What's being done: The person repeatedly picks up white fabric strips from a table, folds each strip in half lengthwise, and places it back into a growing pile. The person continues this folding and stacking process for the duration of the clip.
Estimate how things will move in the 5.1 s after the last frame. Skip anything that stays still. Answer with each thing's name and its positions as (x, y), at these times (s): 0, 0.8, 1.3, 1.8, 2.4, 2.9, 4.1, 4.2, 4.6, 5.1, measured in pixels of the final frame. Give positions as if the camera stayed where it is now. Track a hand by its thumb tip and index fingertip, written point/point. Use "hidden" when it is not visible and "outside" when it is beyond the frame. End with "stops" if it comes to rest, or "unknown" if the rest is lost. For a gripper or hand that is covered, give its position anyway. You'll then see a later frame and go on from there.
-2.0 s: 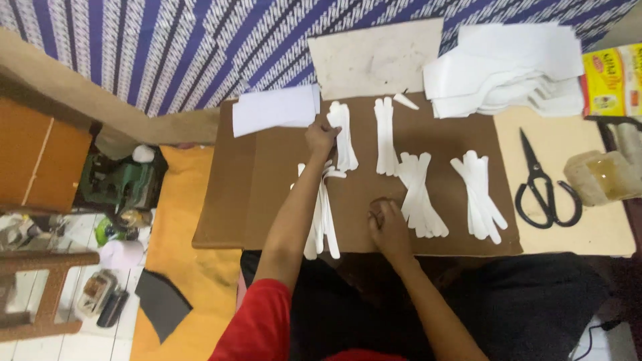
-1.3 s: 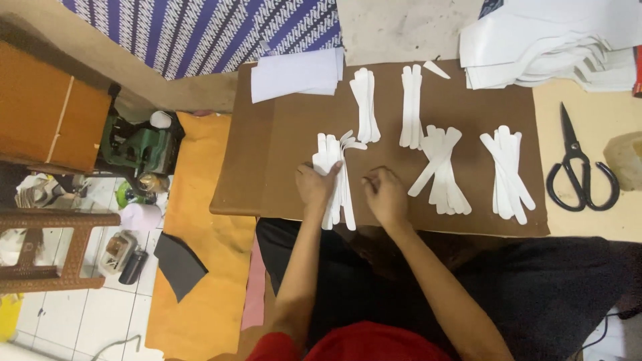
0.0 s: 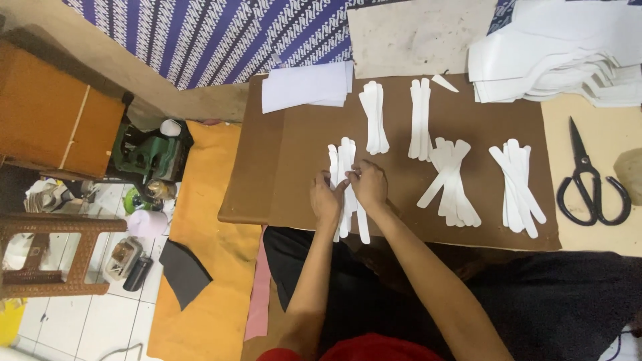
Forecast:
white fabric strip: (350, 183) (374, 154) (381, 166) (411, 144) (413, 118) (413, 118) hidden hidden hidden hidden
white fabric strip: (362, 215) (362, 215) (362, 215) (362, 215) (362, 215) (362, 215) (415, 183) (421, 177) (416, 191) (421, 176)
bundle of white fabric strips: (451, 183) (451, 183) (451, 183) (451, 183) (451, 183) (467, 185) (474, 179) stops
left hand: (348, 181)/(330, 177) (386, 178)/(378, 170) (389, 176)/(384, 169) (407, 188)/(404, 182) (399, 188)/(397, 189) (448, 187)/(449, 180) (403, 197)/(402, 191) (406, 199)/(405, 193) (392, 165)/(392, 174) (382, 165)/(384, 172)
right hand: (349, 173)/(353, 170) (378, 149)/(378, 142) (384, 154)/(382, 148) (414, 139)/(416, 136) (454, 119)/(478, 120) (457, 188)/(473, 184) (401, 161)/(412, 161) (401, 156)/(418, 153) (392, 187)/(399, 178) (427, 166)/(444, 152)

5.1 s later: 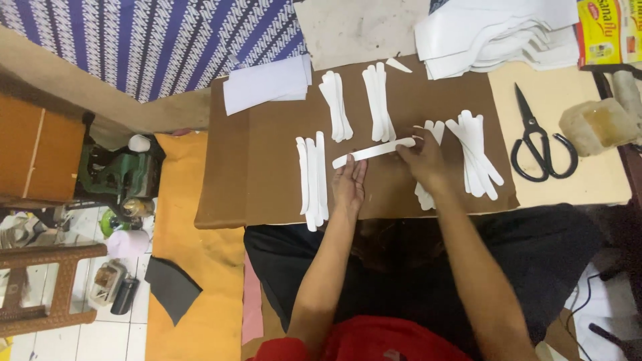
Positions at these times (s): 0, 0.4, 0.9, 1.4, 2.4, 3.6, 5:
white fabric strip: (374, 151) (376, 153) (373, 149) (448, 137) hidden hidden hidden
bundle of white fabric strips: (429, 155) (429, 155) (429, 155) (429, 155) (432, 164) (416, 149) (416, 149)
left hand: (350, 151)/(353, 158) (354, 153)/(356, 157) (355, 141)/(352, 147) (426, 137)/(418, 137) (408, 145)/(402, 148) (320, 167)/(305, 168) (346, 151)/(344, 152)
right hand: (392, 147)/(407, 131) (399, 151)/(420, 138) (394, 172)/(405, 164) (430, 193)/(442, 192) (434, 173)/(450, 173) (384, 169)/(392, 169) (378, 154)/(374, 147)

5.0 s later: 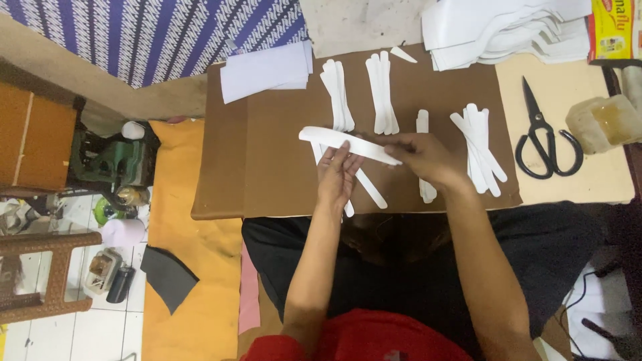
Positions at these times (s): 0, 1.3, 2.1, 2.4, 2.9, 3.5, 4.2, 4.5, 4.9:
white fabric strip: (348, 144) (350, 144) (370, 130) (371, 136) (365, 134) (371, 135) (373, 140) (372, 141) (369, 133)
white fabric strip: (351, 142) (354, 142) (383, 125) (385, 130) (406, 143) (394, 132) (382, 132) (382, 126) (375, 131)
left hand: (348, 142)/(346, 143) (356, 140)/(362, 130) (369, 122)/(383, 121) (361, 124)/(370, 122) (356, 115)/(370, 109) (366, 119)/(377, 112) (384, 122)/(381, 122) (369, 122)/(373, 122) (366, 124)/(382, 122)
right hand: (382, 146)/(378, 139) (395, 165)/(397, 152) (398, 161)/(398, 154) (392, 165)/(396, 156) (410, 159)/(412, 151) (398, 161)/(391, 155) (386, 162)/(388, 159) (387, 153)/(393, 149) (386, 151)/(382, 141)

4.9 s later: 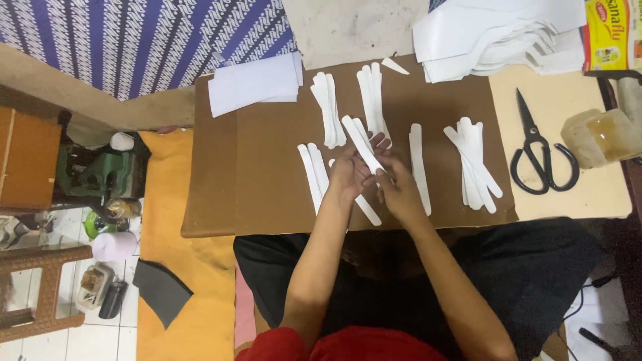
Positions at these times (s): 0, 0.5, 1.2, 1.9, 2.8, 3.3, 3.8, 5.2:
white fabric strip: (361, 148) (367, 153) (370, 108) (373, 107) hidden hidden hidden hidden
white fabric strip: (367, 146) (369, 153) (372, 108) (374, 107) hidden hidden hidden hidden
white fabric strip: (358, 198) (358, 198) (358, 198) (358, 198) (353, 183) (344, 164) (353, 165) (373, 101)
left hand: (358, 138)/(375, 136) (366, 136)/(373, 132) (368, 90)/(357, 87) (367, 101)/(366, 101) (357, 176)/(349, 182) (342, 155)/(347, 155) (345, 155)/(353, 150) (366, 101)/(366, 103)
right hand: (379, 168)/(375, 157) (374, 161)/(379, 157) (375, 132)/(383, 131) (375, 110)/(378, 105) (352, 182)/(359, 180) (365, 178)/(364, 173) (370, 191)/(376, 175) (368, 104)/(374, 98)

